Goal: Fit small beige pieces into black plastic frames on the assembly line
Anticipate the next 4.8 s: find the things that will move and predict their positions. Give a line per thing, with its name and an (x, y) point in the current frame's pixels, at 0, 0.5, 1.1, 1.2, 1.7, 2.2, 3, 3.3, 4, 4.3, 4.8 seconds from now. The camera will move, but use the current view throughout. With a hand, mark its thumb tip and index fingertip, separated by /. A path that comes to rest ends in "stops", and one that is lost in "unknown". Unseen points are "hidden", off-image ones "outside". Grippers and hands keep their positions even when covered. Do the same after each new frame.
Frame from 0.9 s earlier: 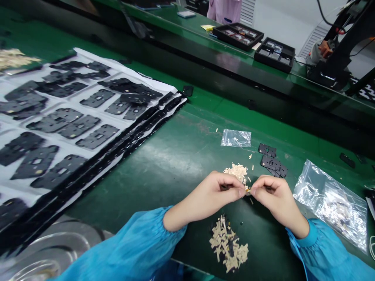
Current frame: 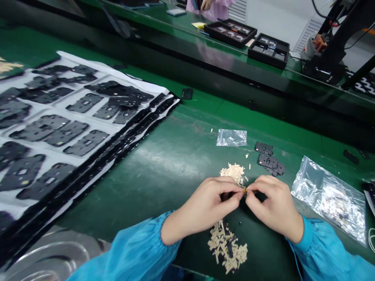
small gold and black flex piece: (244, 191) (241, 189) (242, 187) (242, 188) (243, 190) (244, 190) (302, 154) (319, 133) (280, 160) (264, 171) (254, 184)
black plastic frame: (252, 104) (252, 104) (252, 104) (252, 104) (252, 104) (252, 104) (265, 104) (283, 112) (260, 166) (244, 165) (240, 170)
left hand: (243, 195)/(245, 204) (240, 190)/(245, 177) (238, 190)/(248, 177) (239, 192)/(249, 179) (242, 190)/(243, 193) (242, 189)/(248, 193) (274, 113)/(269, 108) (279, 120)/(279, 117) (252, 172)/(254, 175) (247, 169)/(246, 171) (247, 177)/(249, 176)
right hand: (250, 190)/(248, 197) (247, 193)/(246, 195) (247, 196)/(244, 194) (246, 196)/(243, 195) (246, 188)/(245, 192) (250, 189)/(247, 191) (303, 157)/(304, 161) (315, 142)/(316, 138) (260, 171)/(264, 157) (265, 171)/(265, 170) (261, 186)/(257, 189)

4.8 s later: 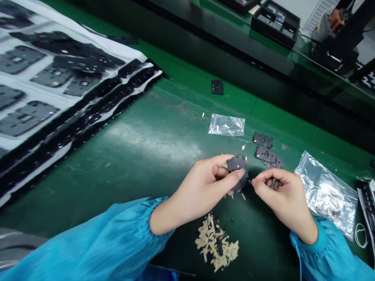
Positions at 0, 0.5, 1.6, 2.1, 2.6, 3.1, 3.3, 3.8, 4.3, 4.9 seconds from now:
black plastic frame: (238, 173) (238, 171) (237, 170) (238, 171) (239, 172) (239, 172) (239, 173) (242, 173) (250, 172) (263, 178)
left hand: (244, 174)/(246, 173) (243, 174)/(247, 171) (243, 174)/(248, 172) (244, 175)/(248, 171) (242, 177)/(247, 172) (244, 177)/(248, 176) (245, 177)/(248, 181) (247, 175)/(249, 175) (249, 176)/(249, 173) (246, 175)/(241, 178)
right hand: (258, 183)/(253, 186) (257, 182)/(256, 190) (258, 181)/(258, 191) (257, 184)/(257, 192) (255, 187)/(252, 190) (255, 187)/(253, 191) (254, 187)/(253, 191) (254, 183)/(260, 184) (249, 189)/(253, 191) (255, 185)/(254, 182)

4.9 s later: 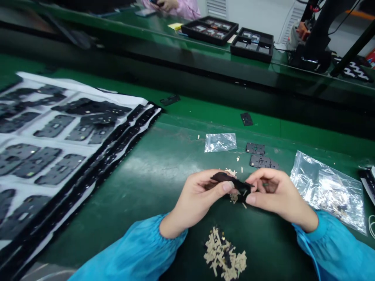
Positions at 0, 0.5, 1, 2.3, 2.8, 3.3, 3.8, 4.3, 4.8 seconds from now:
black plastic frame: (232, 184) (250, 187) (247, 186) (300, 139) stops
left hand: (236, 184)/(234, 187) (236, 191)/(251, 184) (234, 192)/(249, 183) (232, 248)/(235, 244) (240, 257)/(237, 262) (224, 250)/(216, 262) (225, 244)/(216, 249) (218, 244)/(213, 246) (214, 239)/(212, 250)
right hand: (244, 192)/(246, 188) (253, 192)/(253, 186) (249, 189)/(257, 192) (249, 254)/(247, 252) (244, 253)/(246, 260) (250, 223)/(250, 224) (259, 213)/(261, 204) (231, 199)/(233, 201) (219, 241)/(217, 251)

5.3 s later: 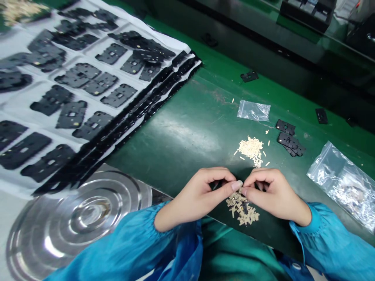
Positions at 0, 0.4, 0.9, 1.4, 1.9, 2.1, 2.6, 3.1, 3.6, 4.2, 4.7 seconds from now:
small gold and black flex piece: (241, 188) (257, 171) (263, 167) (264, 164) (263, 166) (264, 169) (265, 175) (265, 162) (267, 164) (269, 162) (271, 162)
left hand: (241, 183)/(238, 193) (253, 168)/(254, 174) (258, 164)/(261, 173) (259, 166)/(264, 172) (259, 165)/(262, 176) (250, 158)/(245, 166) (260, 173)/(263, 184) (264, 164)/(266, 170) (265, 165)/(267, 171) stops
right hand: (243, 190)/(243, 196) (262, 174)/(259, 179) (270, 168)/(266, 174) (270, 166)/(267, 173) (269, 168)/(265, 175) (270, 169)/(267, 176) (269, 175)/(267, 180) (270, 164)/(264, 168) (272, 165)/(265, 172) (274, 164)/(266, 170) (277, 163)/(268, 168)

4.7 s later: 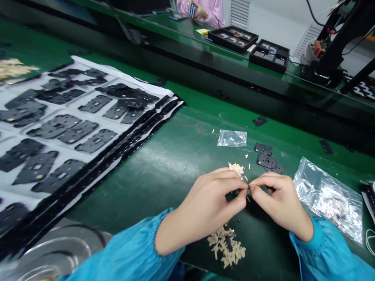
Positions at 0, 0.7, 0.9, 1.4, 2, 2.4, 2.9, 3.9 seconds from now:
small gold and black flex piece: (249, 188) (243, 197) (245, 199) (249, 191) (251, 185) (255, 182) (286, 155) (327, 129)
black plastic frame: (260, 121) (260, 121) (260, 121) (260, 121) (260, 121) (260, 121) (260, 121) (301, 132)
left hand: (244, 190)/(248, 197) (242, 201)/(231, 209) (246, 204)/(233, 216) (245, 190)/(248, 196) (248, 185)/(252, 192) (258, 178)/(251, 184) (275, 136)/(269, 140) (285, 136)/(283, 134)
right hand: (255, 188)/(247, 195) (243, 202)/(241, 196) (246, 198)/(250, 198) (250, 193)/(253, 190) (251, 184)/(253, 187) (254, 183)/(257, 186) (290, 155)/(289, 165) (327, 137)/(322, 133)

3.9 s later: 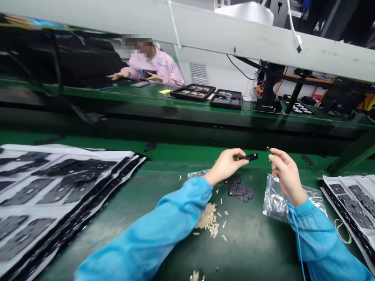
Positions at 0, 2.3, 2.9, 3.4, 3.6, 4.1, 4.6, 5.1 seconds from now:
small gold and black flex piece: (268, 148) hidden hidden (227, 205) (227, 205) (228, 200) (229, 201) (223, 214)
black plastic frame: (249, 157) (207, 230) (205, 215) (203, 204) (205, 207) (211, 206) (210, 202) (206, 200)
right hand: (267, 156)/(268, 152) (231, 201)/(231, 179) (222, 205)/(223, 184) (226, 204)/(230, 204) (226, 203)/(230, 206) (228, 198)/(230, 203) (229, 199)/(231, 204) (223, 212)/(227, 215)

